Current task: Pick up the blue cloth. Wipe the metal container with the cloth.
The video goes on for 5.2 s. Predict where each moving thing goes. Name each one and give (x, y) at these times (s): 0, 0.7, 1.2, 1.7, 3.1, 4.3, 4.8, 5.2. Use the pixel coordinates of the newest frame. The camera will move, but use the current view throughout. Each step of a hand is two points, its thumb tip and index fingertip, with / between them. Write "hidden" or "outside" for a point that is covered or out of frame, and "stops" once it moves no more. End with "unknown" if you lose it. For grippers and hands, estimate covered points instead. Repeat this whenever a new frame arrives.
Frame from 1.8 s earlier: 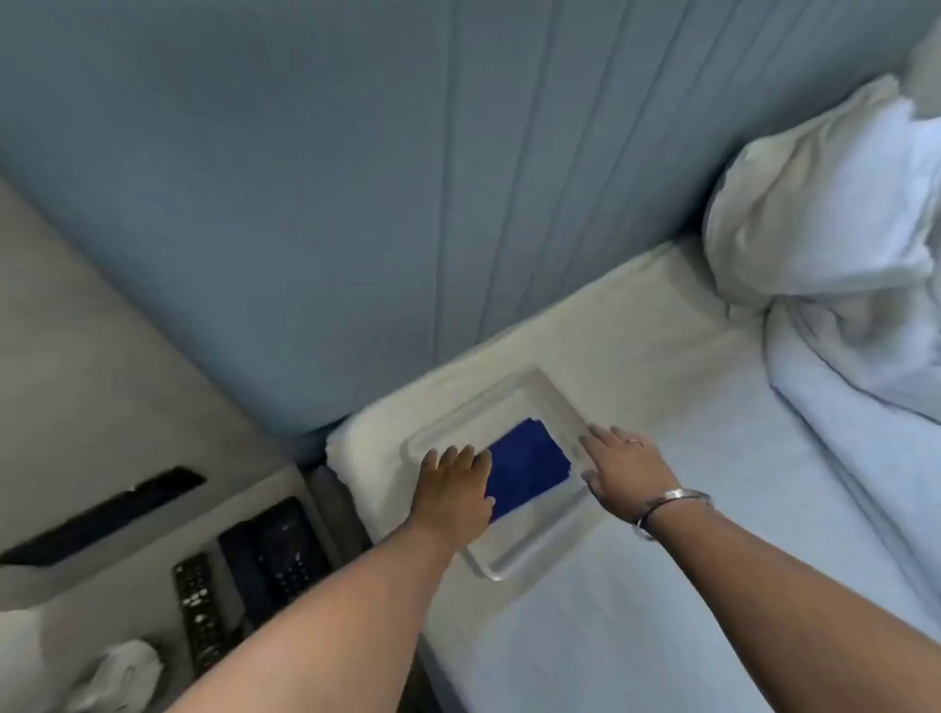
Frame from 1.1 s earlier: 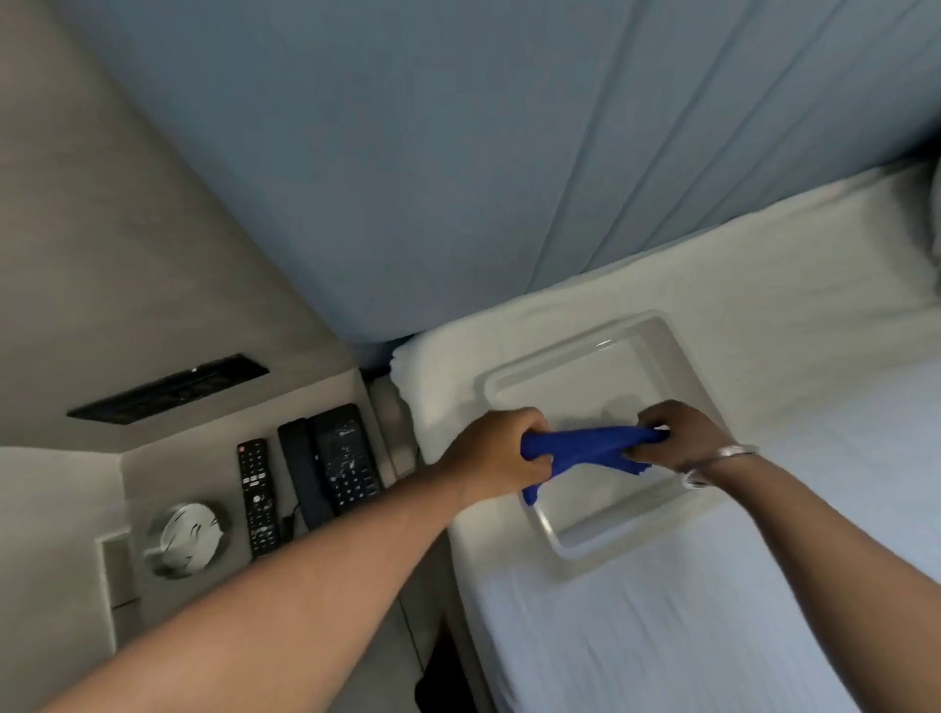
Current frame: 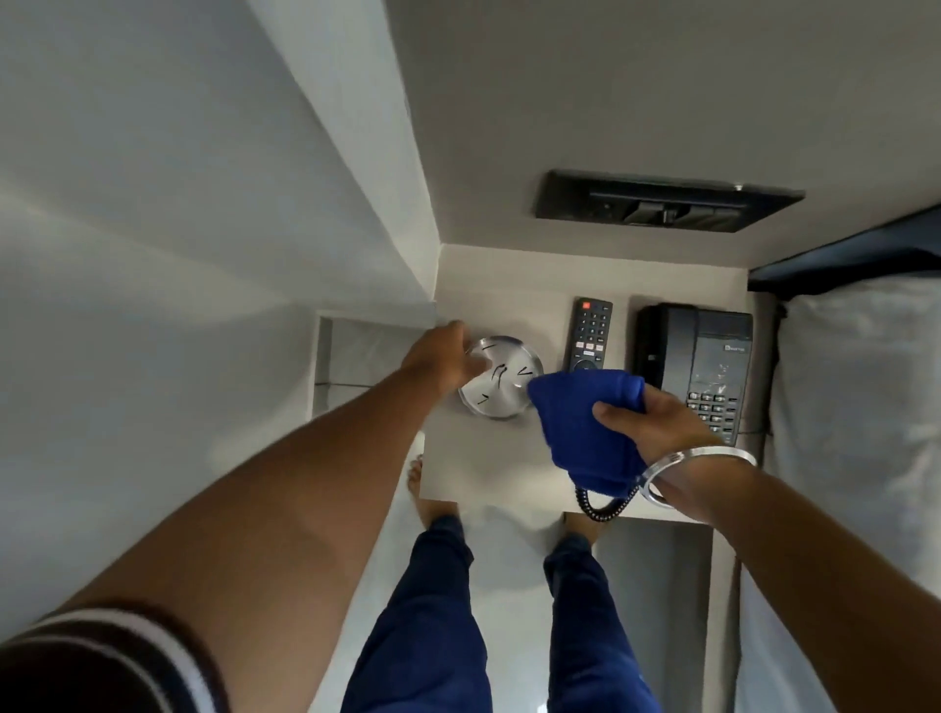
round steel container: (500, 376) (749, 199) hidden hidden hidden hidden hidden hidden
left hand: (485, 361)/(465, 349) (722, 256)/(702, 106) unknown

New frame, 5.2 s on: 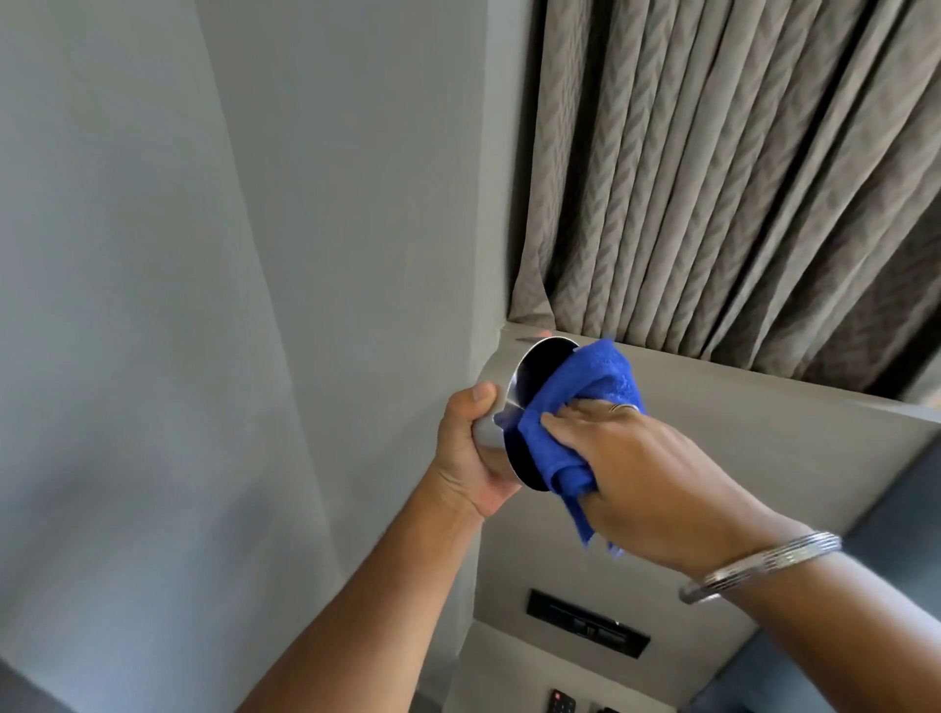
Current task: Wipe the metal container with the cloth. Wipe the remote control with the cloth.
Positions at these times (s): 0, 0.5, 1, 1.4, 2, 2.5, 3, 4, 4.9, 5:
blue cloth: (576, 412) (609, 430) (556, 399) (553, 460) (560, 608) outside outside outside (552, 428) (532, 438)
round steel container: (529, 412) (497, 430) (522, 449) (532, 466) (529, 622) outside outside stops
black remote control: (560, 703) (560, 703) (560, 703) (560, 703) (560, 703) (560, 703) (560, 703) (598, 657) (563, 510) (543, 510)
left hand: (514, 388)/(565, 384) (466, 400)/(517, 394) (502, 407)/(571, 406) (505, 421)/(580, 437) (510, 565)/(562, 593) (466, 702)/(474, 710) (469, 698)/outside outside (546, 452)/(595, 470) (537, 452)/(597, 469)
right hand: (590, 473)/(556, 464) (626, 379)/(615, 373) (527, 452)/(512, 441) (592, 524)/(584, 534) (562, 589)/(550, 582) (633, 712)/(620, 704) outside outside (548, 514)/(538, 443) (530, 515)/(518, 448)

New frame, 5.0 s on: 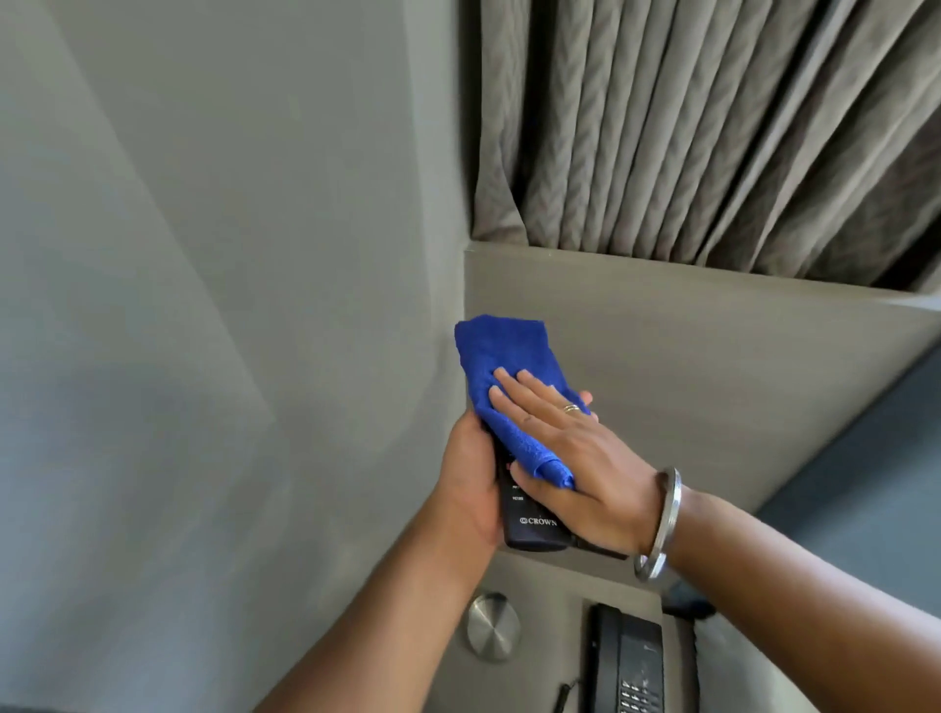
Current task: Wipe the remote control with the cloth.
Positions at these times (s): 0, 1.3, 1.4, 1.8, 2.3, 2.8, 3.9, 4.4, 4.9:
blue cloth: (509, 376) (674, 461) (652, 425) (534, 334) (546, 392) (575, 445) (616, 495) (562, 501) (655, 483)
black remote control: (525, 473) (489, 418) (491, 418) (521, 435) (452, 396) (533, 437) (549, 430) (554, 430) (535, 406)
left hand: (516, 389)/(584, 401) (472, 368)/(529, 373) (472, 365)/(533, 370) (511, 350)/(558, 352) (421, 319)/(498, 331) (490, 345)/(557, 362) (495, 343)/(570, 352) (508, 345)/(572, 356) (495, 325)/(563, 338)
right hand: (512, 463)/(494, 389) (677, 406)/(658, 421) (652, 374)/(627, 400) (514, 306)/(516, 346) (573, 384)/(559, 410) (580, 452)/(559, 454) (632, 462)/(584, 435) (571, 512)/(552, 487) (692, 467)/(650, 430)

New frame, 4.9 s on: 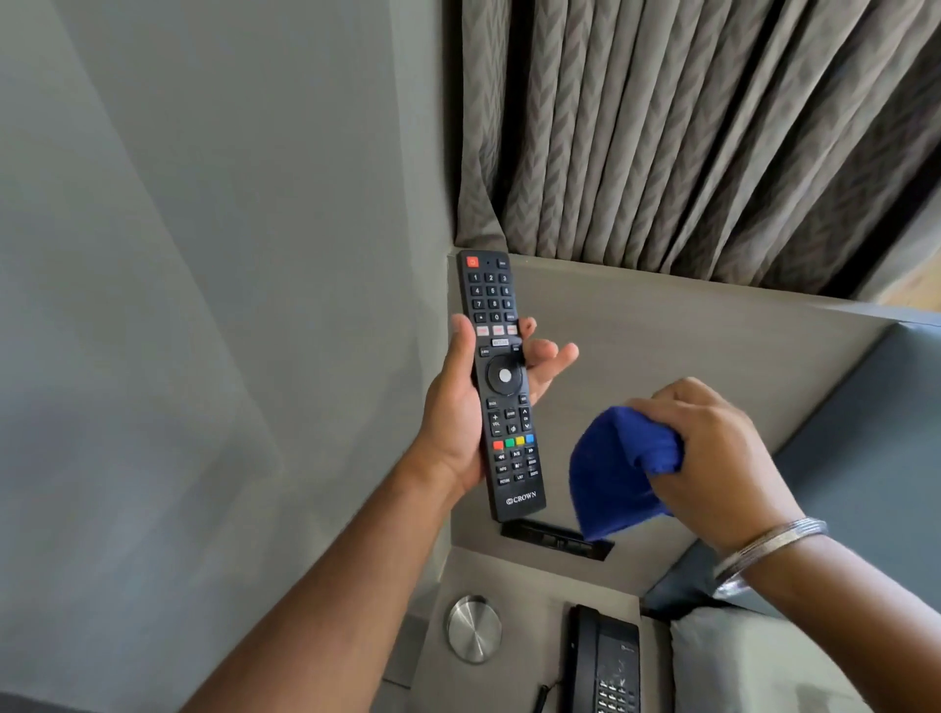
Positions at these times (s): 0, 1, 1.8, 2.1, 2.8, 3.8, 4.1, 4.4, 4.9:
blue cloth: (617, 468) (559, 508) (566, 534) (613, 552) (645, 546) (663, 518) (614, 359) (559, 448) (602, 703)
black remote control: (503, 387) (514, 411) (525, 428) (526, 443) (517, 415) (544, 460) (555, 481) (535, 565) (517, 603)
left hand: (472, 321)/(536, 335) (486, 340)/(555, 359) (496, 359)/(562, 380) (496, 366)/(565, 385) (485, 344)/(552, 360) (526, 392)/(587, 416) (541, 407)/(600, 433) (542, 434)/(578, 467) (515, 539)/(541, 581)
right hand: (651, 453)/(613, 419) (551, 509)/(541, 484) (562, 527)/(550, 512) (621, 544)/(600, 515) (648, 532)/(625, 501) (708, 472)/(693, 481) (628, 417)/(597, 339) (560, 537)/(525, 470) outside/(598, 703)

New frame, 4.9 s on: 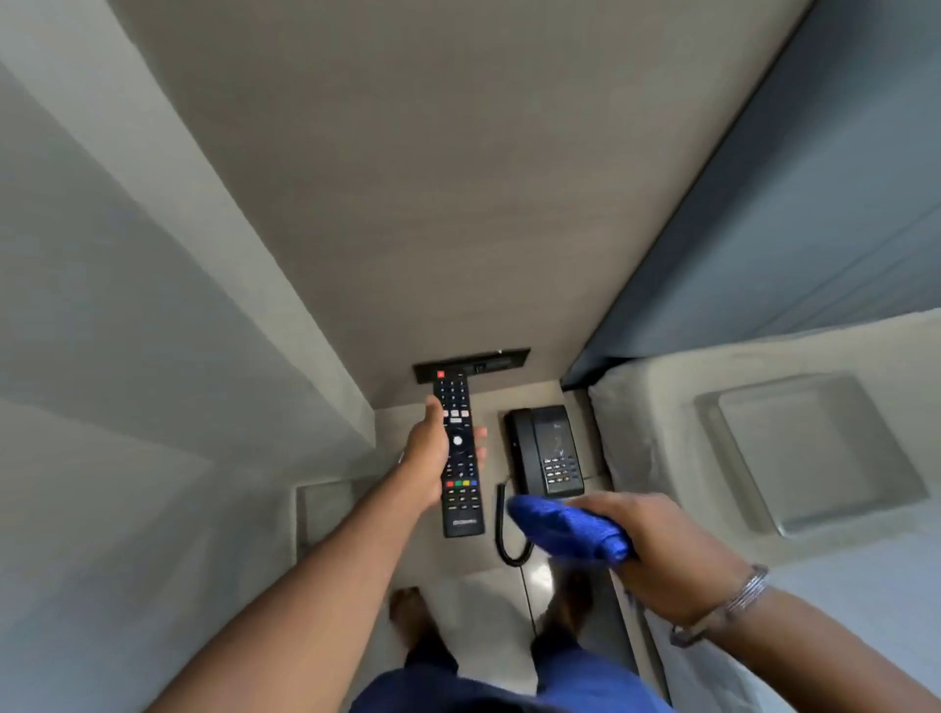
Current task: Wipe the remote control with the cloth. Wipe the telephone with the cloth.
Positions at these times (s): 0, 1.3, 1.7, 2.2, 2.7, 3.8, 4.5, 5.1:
blue cloth: (570, 529) (560, 439) (561, 459) (567, 466) (597, 495) (574, 495) (557, 460) (543, 486)
black remote control: (457, 453) (506, 425) stops
left hand: (433, 398)/(474, 424) (531, 403)/(519, 392) (534, 401)/(525, 402) (538, 402)/(527, 414) (543, 404)/(534, 422) (543, 404)/(534, 423) (545, 403)/(532, 422) (524, 403)/(513, 401)
right hand: (612, 549)/(566, 530) (547, 448)/(551, 416) (553, 494)/(547, 453) (582, 501)/(569, 469) (602, 497)/(599, 472) (577, 508)/(577, 485) (564, 484)/(549, 455) (553, 515)/(531, 493)

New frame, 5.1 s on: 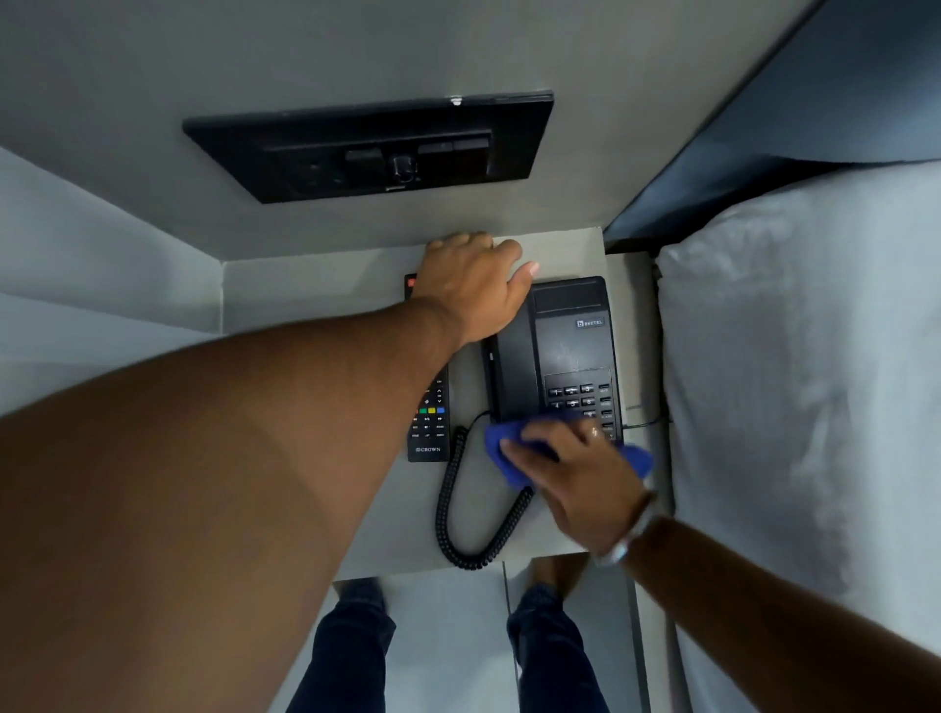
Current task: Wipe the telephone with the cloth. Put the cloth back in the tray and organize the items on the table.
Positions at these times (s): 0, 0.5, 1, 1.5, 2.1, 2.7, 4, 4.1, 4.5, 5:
blue cloth: (537, 444) (566, 379) (544, 319) (576, 338) (600, 434) hidden outside outside hidden hidden
left hand: (523, 265)/(502, 258) (522, 441)/(498, 382) (517, 457)/(499, 402) (546, 355)/(521, 262) (565, 346)/(535, 266) unknown
right hand: (548, 493)/(511, 449) (580, 428)/(566, 378) (531, 277)/(511, 249) (582, 342)/(566, 300) (615, 478)/(622, 414) unknown

